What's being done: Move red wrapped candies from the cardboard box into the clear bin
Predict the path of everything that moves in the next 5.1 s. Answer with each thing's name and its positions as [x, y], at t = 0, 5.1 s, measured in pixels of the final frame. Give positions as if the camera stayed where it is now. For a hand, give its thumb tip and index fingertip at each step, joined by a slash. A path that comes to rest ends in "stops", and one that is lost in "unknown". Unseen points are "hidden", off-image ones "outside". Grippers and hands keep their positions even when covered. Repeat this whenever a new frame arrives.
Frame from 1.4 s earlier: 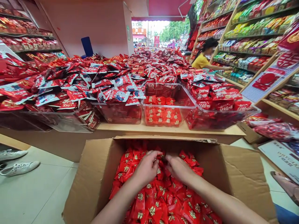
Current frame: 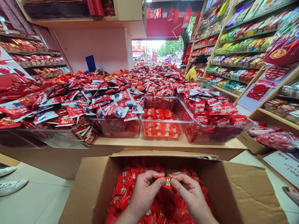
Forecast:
red wrapped candy with gold character: [168, 182] [148, 106]
right hand: [172, 183]/[170, 183] [149, 110]/[149, 110]

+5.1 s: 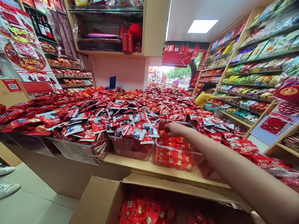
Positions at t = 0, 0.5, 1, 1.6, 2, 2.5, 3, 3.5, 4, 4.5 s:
red wrapped candy with gold character: hidden hidden hidden hidden [185, 223] outside outside outside outside outside
right hand: [164, 132]/[164, 132] [160, 137]/[161, 135] [178, 157]/[178, 159] outside [192, 222]/[190, 213] outside outside outside outside outside

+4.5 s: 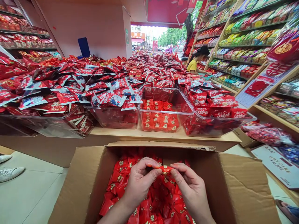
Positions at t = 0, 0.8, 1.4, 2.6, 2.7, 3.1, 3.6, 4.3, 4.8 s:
red wrapped candy with gold character: [165, 170] [161, 167] [165, 170] [158, 105] [159, 106] hidden hidden hidden hidden
red wrapped candy with gold character: hidden hidden hidden hidden hidden hidden [172, 175] [169, 169] [169, 168]
left hand: [161, 169]/[160, 170] [167, 173]/[162, 164] [163, 169]/[160, 164] unknown
right hand: [173, 173]/[171, 169] [167, 171]/[166, 165] [171, 169]/[171, 168] [156, 104]/[156, 105] [156, 100]/[157, 100] [176, 167]/[167, 168] [174, 166]/[172, 168] [174, 166]/[173, 165] [176, 165]/[176, 163]

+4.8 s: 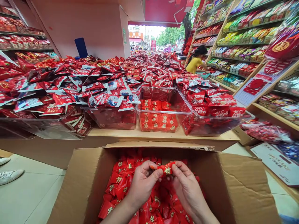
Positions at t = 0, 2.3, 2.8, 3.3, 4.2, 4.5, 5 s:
red wrapped candy with gold character: [167, 169] [187, 124] [151, 98] hidden hidden hidden hidden
right hand: [175, 166]/[175, 164] [186, 127]/[185, 124] [150, 101]/[151, 101] [153, 98]/[155, 98] [161, 170]/[156, 168] [163, 168]/[160, 167] [167, 166]/[163, 167]

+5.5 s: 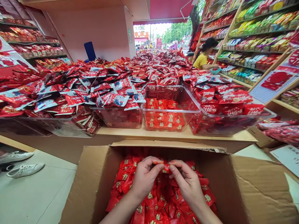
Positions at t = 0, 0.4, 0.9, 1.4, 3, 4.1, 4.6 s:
open cardboard box: [167, 188] [167, 188] [167, 188] [167, 188] [167, 188] [161, 191] [162, 203]
left hand: [163, 165]/[164, 165] [163, 163]/[163, 164] [169, 171]/[164, 157] [164, 164]/[162, 163] unknown

